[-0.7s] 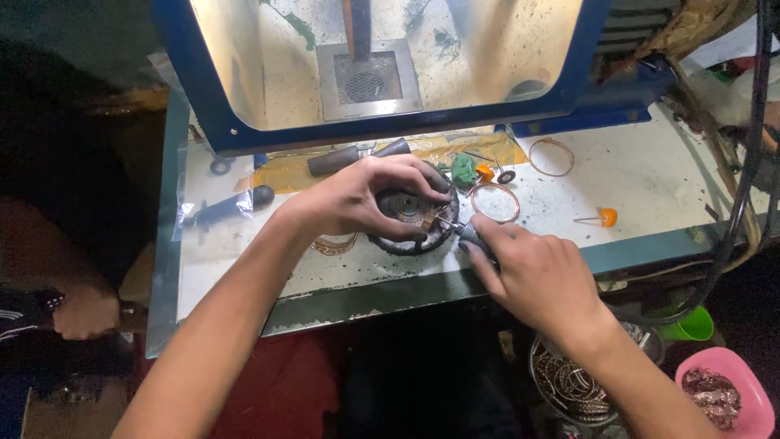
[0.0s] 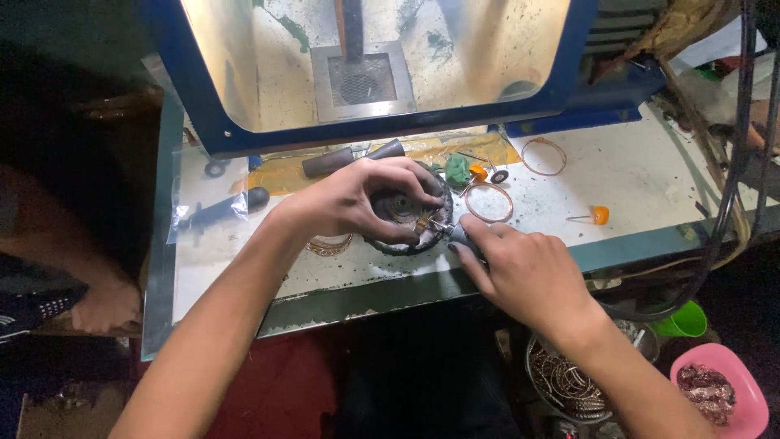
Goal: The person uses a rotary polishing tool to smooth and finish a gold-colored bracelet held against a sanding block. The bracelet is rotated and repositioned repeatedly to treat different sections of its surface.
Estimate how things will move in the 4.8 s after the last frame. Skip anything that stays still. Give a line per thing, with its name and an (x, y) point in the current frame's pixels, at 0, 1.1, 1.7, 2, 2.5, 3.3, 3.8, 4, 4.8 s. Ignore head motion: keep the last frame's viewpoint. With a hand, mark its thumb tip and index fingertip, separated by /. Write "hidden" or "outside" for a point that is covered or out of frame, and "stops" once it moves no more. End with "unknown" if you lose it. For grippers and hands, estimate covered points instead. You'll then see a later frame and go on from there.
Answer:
gold-colored bracelet: (424, 221) (429, 201) (429, 190) (428, 194) stops
gray rotary polishing handpiece: (464, 239) (498, 200) (505, 205) (475, 221) (469, 225) (472, 215) (469, 229) stops
left hand: (415, 243)/(429, 209) (423, 224)/(442, 178) (427, 212)/(445, 164) (428, 203)/(442, 169) (428, 202)/(440, 171) (431, 204)/(445, 173) (430, 206)/(443, 172) (430, 208)/(445, 175) (428, 214)/(441, 179)
right hand: (459, 252)/(460, 224) (496, 210)/(501, 183) (501, 216)/(507, 186) (469, 234)/(473, 204) (462, 235)/(462, 207) (464, 220)/(469, 201) (462, 234)/(460, 209) (464, 234)/(464, 209) (465, 235)/(458, 212)

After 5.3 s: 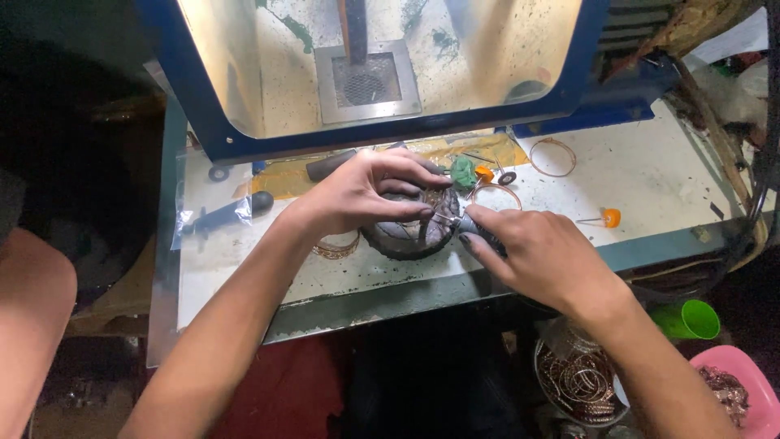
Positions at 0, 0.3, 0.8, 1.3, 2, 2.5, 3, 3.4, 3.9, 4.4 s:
gold-colored bracelet: (433, 200) (432, 200) (434, 211) (432, 207) (430, 209) (429, 213) stops
gray rotary polishing handpiece: (475, 229) (475, 228) (475, 235) (475, 237) (474, 235) (470, 244) (469, 241) (471, 246) (474, 235) (470, 241)
left hand: (433, 217)/(446, 182) (430, 218)/(444, 183) (425, 227)/(443, 193) (428, 231)/(450, 184) (424, 233)/(444, 190) (423, 237)/(441, 195) (420, 235)/(435, 195) (420, 240)/(436, 199) (421, 239)/(434, 198) (423, 219)/(429, 203)
right hand: (473, 237)/(465, 212) (473, 236)/(467, 210) (471, 244)/(465, 217) (469, 245)/(467, 221) (468, 242)/(467, 217) (468, 253)/(454, 220) stops

